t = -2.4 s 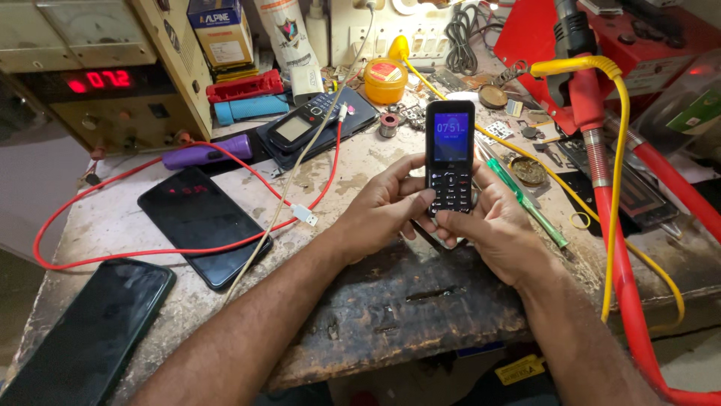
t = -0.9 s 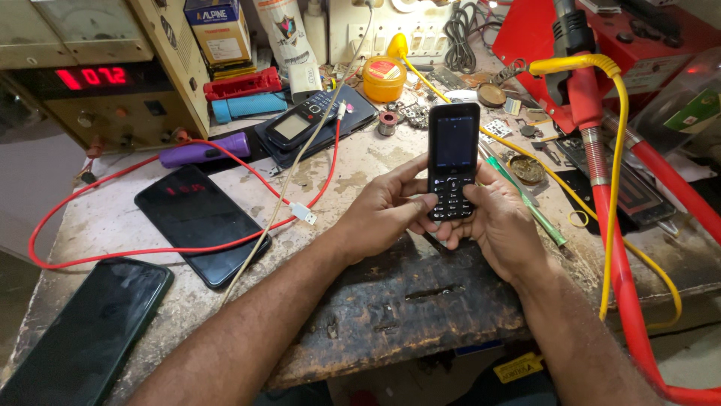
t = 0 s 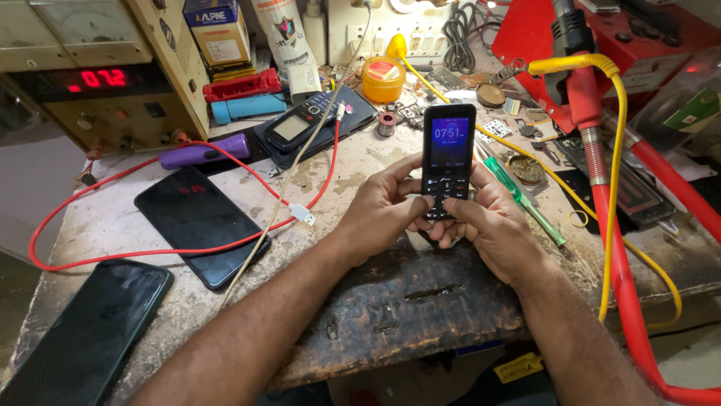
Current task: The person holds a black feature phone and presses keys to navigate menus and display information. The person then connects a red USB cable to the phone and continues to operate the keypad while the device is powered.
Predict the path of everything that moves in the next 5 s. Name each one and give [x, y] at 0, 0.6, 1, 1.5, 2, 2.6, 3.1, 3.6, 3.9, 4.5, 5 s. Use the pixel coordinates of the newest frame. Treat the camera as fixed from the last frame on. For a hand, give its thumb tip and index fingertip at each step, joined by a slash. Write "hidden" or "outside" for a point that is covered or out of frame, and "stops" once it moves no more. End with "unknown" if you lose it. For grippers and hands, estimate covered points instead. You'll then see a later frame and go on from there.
black feature phone: [447, 162] [450, 162] [449, 161] [450, 163] [449, 161] [451, 162] [452, 164] [453, 164] [450, 162] [376, 149] [397, 155]
black phone back cover: hidden hidden hidden hidden hidden hidden hidden hidden hidden [432, 212] [421, 138]
left hand: [431, 201]/[437, 156] [434, 200]/[438, 152] [432, 200]/[436, 153] [436, 198]/[439, 155] [436, 196]/[439, 156] [435, 193]/[440, 157] [436, 193]/[441, 159] [436, 191]/[442, 158] [439, 189]/[443, 158] [386, 151]/[392, 146] [401, 160]/[422, 153]
right hand: [448, 200]/[439, 171] [452, 198]/[442, 169] [466, 192]/[443, 164] [467, 186]/[445, 169] [466, 191]/[444, 164] [469, 185]/[445, 166] [469, 186]/[446, 167] [470, 186]/[447, 166] [467, 185]/[445, 164] [441, 207]/[457, 175] [433, 181]/[440, 136]

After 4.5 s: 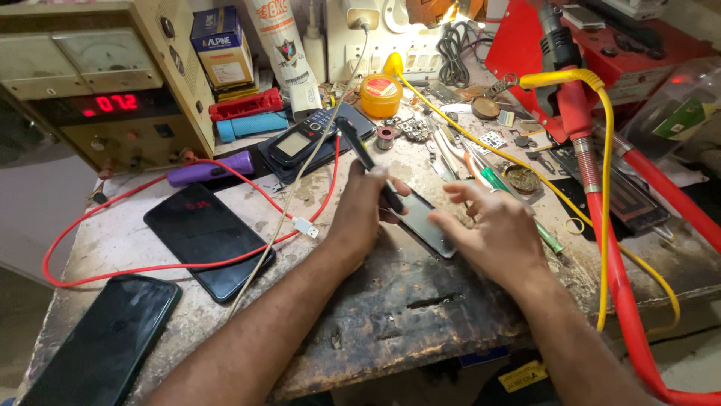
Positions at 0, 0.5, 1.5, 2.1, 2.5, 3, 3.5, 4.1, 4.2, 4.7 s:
black feature phone: [371, 165] [391, 170] [434, 223] [429, 180] [444, 199] [438, 180] [437, 181] [431, 187] [428, 190] [442, 191]
black phone back cover: [427, 223] [413, 154] [438, 217] hidden hidden hidden hidden hidden hidden hidden
left hand: [380, 167]/[386, 161] [395, 174]/[416, 167] [440, 247]/[458, 231] [440, 220]/[418, 187] [425, 198]/[442, 194] [418, 185]/[431, 173] [421, 183]/[433, 178] [404, 160]/[420, 169] [404, 160]/[422, 167] [425, 191]/[431, 180]
right hand: [435, 219]/[449, 187] [426, 194]/[431, 151] [471, 139]/[453, 184] [470, 142]/[434, 133] [463, 140]/[436, 136] [423, 236]/[436, 170] [420, 234]/[437, 170] [418, 245]/[433, 178] [414, 248]/[432, 180] [415, 233]/[437, 186]

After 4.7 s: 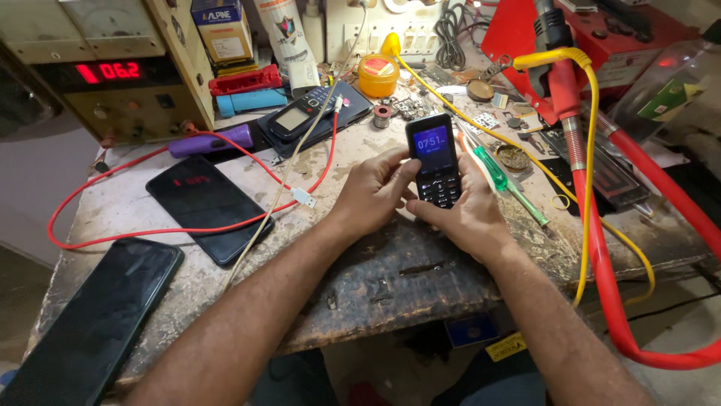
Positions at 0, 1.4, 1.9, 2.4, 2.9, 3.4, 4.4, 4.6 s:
black feature phone: [434, 164] [427, 166] [434, 172] [424, 177] [422, 176] [423, 181] [407, 173] [411, 176]
red USB cable: [104, 239] [104, 239] [104, 239] [106, 239] [98, 235] [106, 248] [122, 248] [128, 247]
left hand: [417, 163]/[424, 154] [409, 158]/[416, 164] [398, 183]/[402, 167] [353, 174]/[332, 160] [356, 169]/[360, 151] [405, 153]/[418, 137] [346, 91]/[365, 100] [308, 77]/[331, 83]
right hand: [407, 204]/[429, 160] [400, 218]/[423, 147] [431, 200]/[455, 144] [428, 204]/[441, 152] [427, 202]/[439, 151] [421, 207]/[431, 158] [386, 198]/[392, 173] [325, 212]/[336, 183]

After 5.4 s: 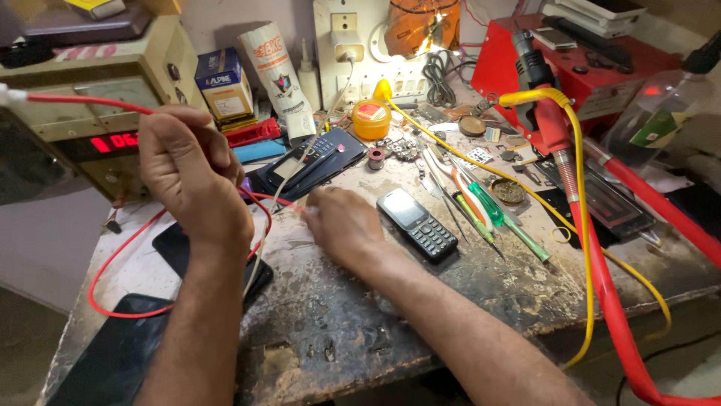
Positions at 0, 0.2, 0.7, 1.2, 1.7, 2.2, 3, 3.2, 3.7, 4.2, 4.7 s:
black feature phone: [416, 223] [416, 223] [416, 223] [416, 223] [416, 223] [416, 223] [416, 223] [416, 223] [416, 223] [416, 223] [446, 152]
red USB cable: [104, 312] [120, 300] [159, 256] [147, 249] [150, 250] [148, 249] [143, 241] [145, 240] [158, 229] [139, 225] [146, 226]
beige charging cable: [278, 193] [278, 193] [278, 193] [329, 94] [340, 104] [313, 150] [272, 218] stops
left hand: [165, 114]/[208, 131] [179, 110]/[221, 132] [310, 135]/[323, 158] [309, 137]/[325, 156] [309, 137]/[325, 155] [302, 137]/[319, 132] [311, 142]/[327, 136] [314, 139]/[331, 144] [330, 145]/[336, 130] [352, 164]/[360, 146] [392, 197]/[399, 196]
right hand: [303, 214]/[314, 206] [351, 148]/[357, 150] [375, 74]/[375, 75] [345, 56]/[349, 58] [346, 72]/[351, 63] [358, 65]/[354, 60] [354, 63]/[362, 64] [355, 60]/[359, 63] [361, 47]/[356, 52] [396, 224]/[416, 187] [466, 152]/[443, 149]

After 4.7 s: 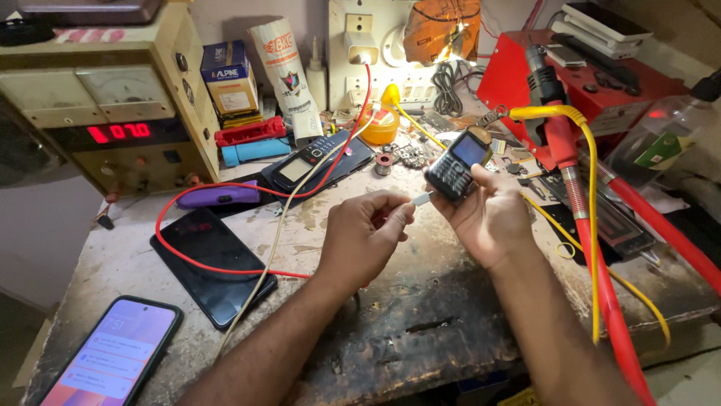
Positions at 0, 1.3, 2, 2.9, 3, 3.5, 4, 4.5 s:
black feature phone: [457, 165] [470, 152] [457, 165] [455, 167] [455, 167] stops
red USB cable: [159, 235] [160, 233] [160, 228] [168, 215] stops
left hand: [405, 209]/[411, 207] [408, 206]/[409, 202] [413, 217]/[415, 220] [423, 226]/[423, 231] stops
right hand: [477, 166]/[453, 161] [472, 171]/[535, 126] [483, 164]/[509, 127] [484, 166]/[504, 121] [483, 167]/[503, 122] [486, 167]/[500, 121] [477, 171]/[482, 129] [463, 173]/[465, 143]

